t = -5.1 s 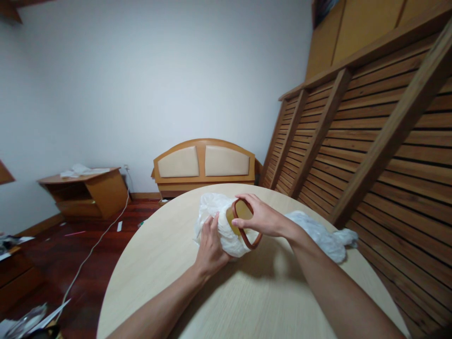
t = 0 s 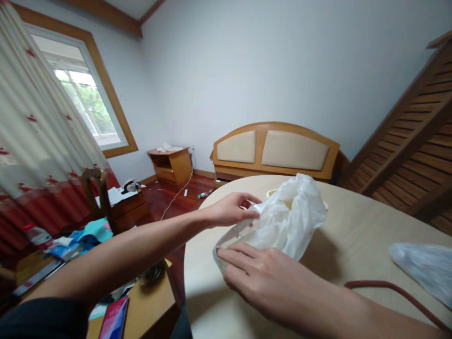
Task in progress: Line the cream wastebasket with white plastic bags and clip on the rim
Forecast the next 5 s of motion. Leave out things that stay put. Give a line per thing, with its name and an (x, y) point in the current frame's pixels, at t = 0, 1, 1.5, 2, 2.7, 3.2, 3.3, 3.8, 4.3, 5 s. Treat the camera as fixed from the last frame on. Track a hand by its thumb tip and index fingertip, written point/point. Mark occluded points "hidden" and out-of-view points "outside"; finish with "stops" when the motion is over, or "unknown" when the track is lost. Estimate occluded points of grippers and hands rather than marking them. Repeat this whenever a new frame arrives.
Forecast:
white plastic bag: (281, 224) (289, 207) (322, 181) (380, 122) (381, 231) (322, 288) (324, 294) (319, 299) (330, 314) outside
left hand: (263, 217)/(263, 206) (291, 166)/(312, 157) (280, 122)/(286, 118) (260, 92)/(268, 83) (368, 150)/(341, 151) (229, 200)/(228, 201) (237, 211)/(236, 209) (296, 322)/(308, 330) (281, 288)/(294, 290) (304, 254)/(305, 258)
right hand: (233, 278)/(230, 279) (322, 193)/(319, 202) (380, 176)/(363, 166) outside (392, 263)/outside outside/(420, 298) outside/(395, 279) (412, 336)/(359, 300) outside/(379, 288) outside

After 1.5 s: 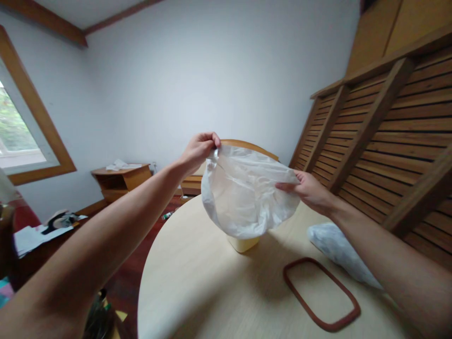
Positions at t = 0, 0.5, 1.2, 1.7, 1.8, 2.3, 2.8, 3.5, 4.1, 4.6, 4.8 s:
white plastic bag: (247, 191) (267, 153) (265, 222) (259, 275) (259, 280) (255, 285) (265, 295) (264, 315) (266, 335) (276, 327) (278, 327)
left hand: (216, 150)/(218, 148) (197, 129)/(200, 124) (248, 175)/(243, 174) (183, 217)/(185, 218) (190, 226)/(191, 225) (237, 311)/(246, 314) (223, 285)/(231, 282) (243, 251)/(245, 254) (248, 255)/(255, 257) (238, 242)/(227, 260) (231, 247)/(216, 266)
right hand: (274, 185)/(271, 178) (335, 132)/(339, 126) (278, 241)/(290, 167) (340, 290)/(307, 260) (332, 312)/(296, 252) (304, 288)/(280, 275) (328, 319)/(290, 262) outside (248, 294)/(242, 277) (274, 262)/(269, 260) (281, 245)/(271, 242)

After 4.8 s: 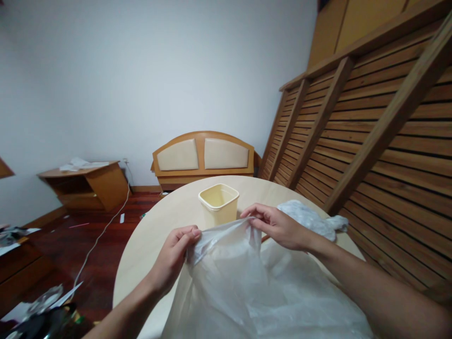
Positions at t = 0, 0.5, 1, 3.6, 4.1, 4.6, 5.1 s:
white plastic bag: (244, 287) (263, 295) (257, 302) (172, 232) (170, 220) stops
white plastic bag: (311, 219) (311, 219) (311, 219) (301, 217) (304, 205) (243, 237) (248, 222)
left hand: (202, 229)/(189, 250) (175, 264)/(161, 284) (153, 278)/(150, 301) (179, 246)/(181, 220) (197, 208)/(190, 193) (271, 221)/(261, 179) (226, 184)/(231, 193)
right hand: (248, 221)/(241, 221) (267, 203)/(252, 203) (255, 206)/(248, 202) (304, 229)/(306, 208) (308, 200)/(304, 187) (259, 214)/(247, 190) (250, 200)/(246, 185)

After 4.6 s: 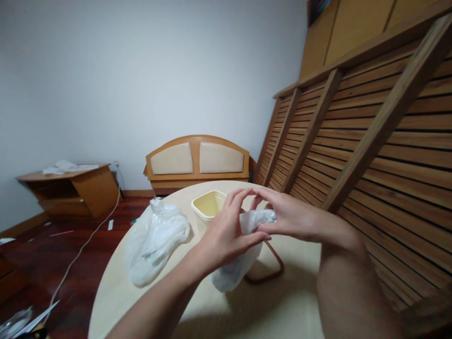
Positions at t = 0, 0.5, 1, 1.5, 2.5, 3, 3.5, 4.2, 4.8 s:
white plastic bag: (239, 254) (245, 237) (239, 251) (240, 250) (226, 240) (234, 224) (231, 233) (233, 235) (237, 238)
left hand: (270, 237)/(258, 191) (221, 195)/(226, 204) (237, 209)/(233, 210) (235, 213)/(237, 207) (223, 195)/(222, 198) (234, 195)/(227, 192) (235, 196)/(229, 190) (240, 205)/(225, 175) (247, 219)/(240, 183)
right hand: (257, 228)/(244, 201) (246, 213)/(242, 196) (246, 207)/(235, 203) (241, 213)/(239, 209) (226, 217)/(225, 203) (234, 196)/(235, 194) (234, 201)/(236, 189) (236, 189)/(233, 193) (252, 182)/(261, 161)

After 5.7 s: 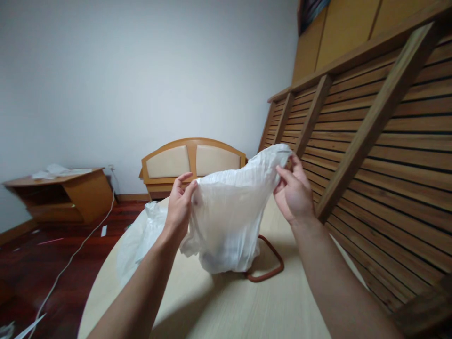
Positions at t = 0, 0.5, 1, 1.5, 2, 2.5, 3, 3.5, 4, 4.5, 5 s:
white plastic bag: (228, 217) (214, 227) (207, 252) (210, 269) (214, 273) (213, 278) (210, 279) (207, 283) (207, 282) (199, 187) (203, 192)
left hand: (200, 181)/(195, 174) (180, 186)/(171, 167) (172, 250)/(154, 227) (187, 274)/(173, 233) (195, 289)/(183, 245) (208, 302)/(197, 248) (206, 301)/(182, 245) outside/(190, 257) outside/(218, 277) (207, 215)/(195, 173) (205, 209)/(195, 178)
right hand: (272, 165)/(282, 148) (258, 178)/(255, 172) (262, 286)/(243, 235) (241, 277)/(230, 247) (239, 265)/(239, 273) (232, 270)/(222, 253) (234, 272)/(227, 257) (233, 280)/(230, 281) outside/(209, 264) (210, 219)/(211, 175) (210, 211)/(209, 185)

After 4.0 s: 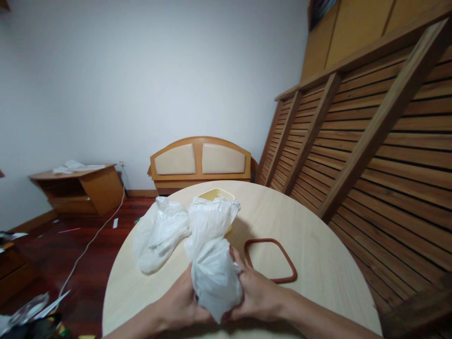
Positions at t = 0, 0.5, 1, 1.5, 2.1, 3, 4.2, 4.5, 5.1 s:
white plastic bag: (214, 262) (209, 179) (211, 186) (216, 186) (215, 191) (214, 196) (223, 200) (222, 208) (226, 219)
left hand: (222, 320)/(224, 258) (215, 203)/(205, 167) (213, 200)/(204, 173) (216, 196)/(209, 173) (211, 202)/(212, 190) (205, 198)/(205, 181) (193, 216)/(195, 200) (199, 197)/(204, 185) (213, 228)/(221, 225)
right hand: (226, 333)/(216, 248) (218, 205)/(219, 169) (217, 203)/(217, 179) (217, 201)/(223, 177) (218, 200)/(216, 190) (224, 203)/(227, 209) (249, 186)/(249, 184) (241, 241)/(235, 238) (243, 207)/(241, 201)

